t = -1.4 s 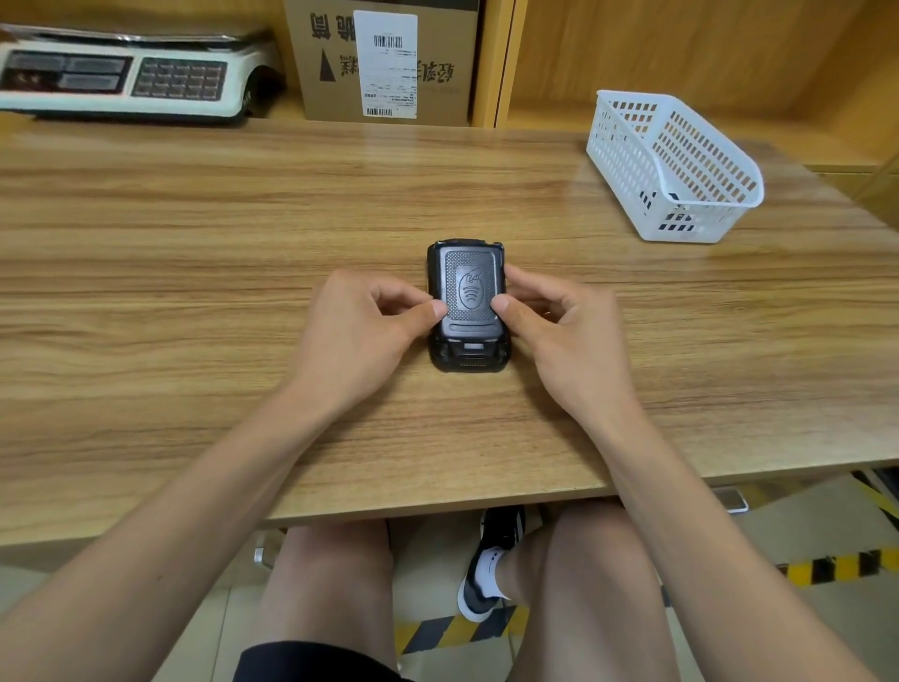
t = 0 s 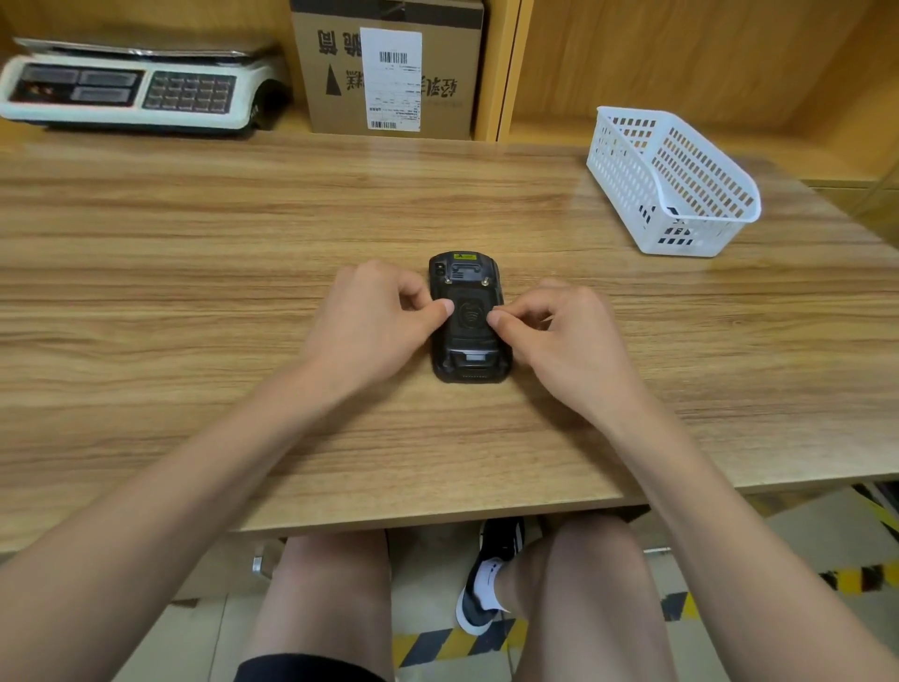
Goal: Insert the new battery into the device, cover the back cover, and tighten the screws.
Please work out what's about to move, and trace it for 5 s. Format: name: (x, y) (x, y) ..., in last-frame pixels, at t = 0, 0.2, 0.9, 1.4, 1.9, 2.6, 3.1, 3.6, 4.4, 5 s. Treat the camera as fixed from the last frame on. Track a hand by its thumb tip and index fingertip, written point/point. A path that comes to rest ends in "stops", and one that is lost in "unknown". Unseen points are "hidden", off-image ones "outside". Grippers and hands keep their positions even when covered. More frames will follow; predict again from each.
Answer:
left hand: (450, 299)/(423, 328) (456, 304)/(428, 319) (456, 309)/(447, 294) (454, 299)/(442, 297) (454, 299)/(445, 271) (454, 297)/(446, 286) (456, 289)/(440, 294) (456, 292)/(449, 274) stops
right hand: (495, 315)/(489, 327) (485, 309)/(496, 321) (482, 310)/(484, 270) (482, 313)/(484, 263) (488, 297)/(483, 267) (486, 304)/(485, 285) (485, 292)/(485, 278) (485, 293)/(484, 274) (483, 294)/(481, 279) (484, 291)/(491, 282)

